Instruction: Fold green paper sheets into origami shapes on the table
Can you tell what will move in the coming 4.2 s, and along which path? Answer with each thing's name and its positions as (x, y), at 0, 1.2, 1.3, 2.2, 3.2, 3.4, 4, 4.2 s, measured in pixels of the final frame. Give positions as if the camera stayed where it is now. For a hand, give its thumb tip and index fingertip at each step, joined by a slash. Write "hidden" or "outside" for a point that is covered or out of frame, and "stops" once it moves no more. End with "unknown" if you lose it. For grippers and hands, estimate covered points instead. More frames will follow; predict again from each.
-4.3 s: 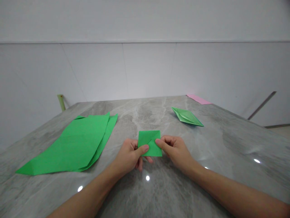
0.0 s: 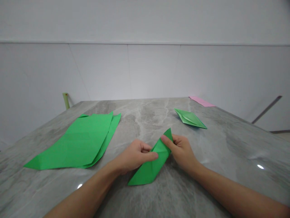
green origami boat: (152, 162) (151, 159) (150, 159) (148, 152) (149, 154) (148, 156) (151, 167) (152, 167)
left hand: (162, 158)/(156, 166) (157, 145)/(152, 159) (156, 144)/(150, 157) (148, 138)/(143, 151) (151, 139)/(147, 152) (157, 143)/(153, 151) (162, 162)/(152, 163) (163, 160)/(153, 163)
right hand: (160, 137)/(166, 150) (162, 133)/(163, 154) (158, 138)/(162, 155) (149, 161)/(156, 175) (150, 154)/(161, 162) (152, 154)/(164, 163) (156, 152)/(167, 158) (157, 150)/(168, 156)

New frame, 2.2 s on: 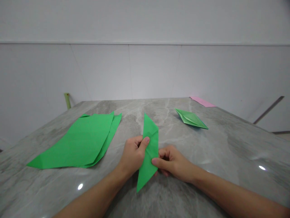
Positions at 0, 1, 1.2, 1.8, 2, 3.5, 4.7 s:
green origami boat: (150, 153) (150, 154) (150, 156) (152, 167) (153, 167) (142, 179) (151, 166)
left hand: (150, 138)/(145, 151) (153, 139)/(148, 152) (159, 143)/(154, 152) (164, 162)/(154, 163) (164, 161)/(155, 163) (165, 160)/(157, 167) (160, 146)/(151, 160)
right hand: (150, 161)/(158, 176) (152, 154)/(163, 163) (154, 154)/(165, 163) (157, 152)/(169, 159) (158, 150)/(169, 156) (159, 149)/(168, 154) (157, 145)/(166, 157)

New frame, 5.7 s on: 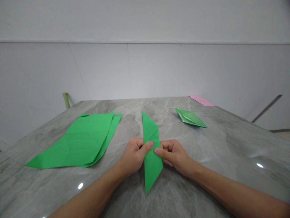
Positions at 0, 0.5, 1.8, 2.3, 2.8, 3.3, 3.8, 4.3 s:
green origami boat: (152, 150) (149, 144) (146, 132) (145, 132) (141, 129) (133, 127) (137, 124) (144, 127)
left hand: (156, 143)/(148, 158) (154, 140)/(147, 154) (157, 143)/(152, 161) (157, 142)/(151, 159) (155, 139)/(149, 156) (150, 135)/(145, 153) (157, 140)/(149, 156) (163, 148)/(150, 162)
right hand: (155, 149)/(165, 159) (155, 154)/(166, 163) (155, 147)/(165, 159) (155, 151)/(164, 160) (153, 153)/(162, 161) (151, 162)/(159, 164) (152, 161)/(162, 164) (155, 162)/(166, 163)

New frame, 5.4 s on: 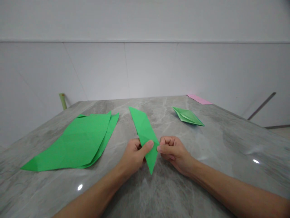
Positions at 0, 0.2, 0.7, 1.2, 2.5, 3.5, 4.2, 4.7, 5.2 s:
green origami boat: (145, 134) (143, 136) (146, 142) (147, 153) (147, 172) (140, 188) (151, 164) (146, 163) (154, 151)
left hand: (155, 142)/(148, 157) (151, 137)/(146, 148) (154, 141)/(147, 151) (158, 149)/(147, 157) (163, 156)/(155, 163) (165, 161)/(149, 168) (151, 138)/(149, 148) (151, 137)/(147, 125) (154, 147)/(155, 139)
right hand: (156, 149)/(165, 153) (154, 153)/(162, 156) (153, 160)/(164, 161) (154, 159)/(164, 162) (160, 155)/(171, 156) (158, 155)/(166, 158) (154, 141)/(157, 144) (150, 155)/(147, 138) (156, 142)/(155, 142)

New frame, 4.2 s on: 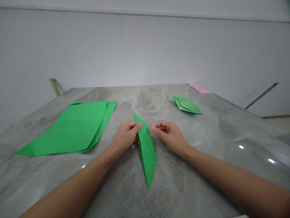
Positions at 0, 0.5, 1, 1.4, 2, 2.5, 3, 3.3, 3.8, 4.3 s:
green origami boat: (147, 149) (142, 148) (150, 137) (148, 140) (142, 137) (148, 134) (183, 105) (187, 107) (188, 106) (186, 108)
stack of nested paper boats: (187, 105) (187, 105) (187, 105) (187, 105) (187, 105) (187, 105) (187, 105) (187, 105) (178, 106) (173, 108)
left hand: (147, 125)/(146, 135) (148, 124)/(144, 112) (150, 134)/(152, 126) (148, 138)/(150, 132) (144, 130)/(145, 123) (142, 129)/(144, 117) (144, 124)/(142, 117) (143, 123)/(142, 117) (144, 125)/(141, 118) (143, 126)/(137, 117)
right hand: (151, 128)/(153, 131) (146, 141)/(143, 125) (153, 129)/(152, 129) (151, 133)/(150, 129) (151, 138)/(147, 130) (150, 133)/(149, 134) (182, 106)/(181, 109) (188, 106)/(187, 108) (191, 107)/(190, 111) (187, 108)/(187, 113)

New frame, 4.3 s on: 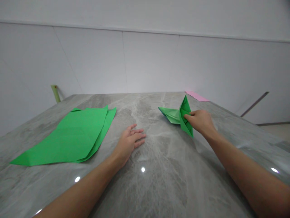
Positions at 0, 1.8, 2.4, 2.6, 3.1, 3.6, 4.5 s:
green origami boat: (185, 116) hidden (165, 152) (169, 153) (162, 163) (142, 135) (171, 111)
stack of nested paper boats: (172, 116) (147, 148) (147, 152) (153, 154) (153, 160) (136, 139) (171, 115)
left hand: (144, 134)/(138, 125) (148, 131)/(143, 122) (147, 130)/(145, 125) (153, 134)/(151, 127) (160, 138)/(152, 128) (130, 117)/(136, 117) (143, 130)/(139, 124)

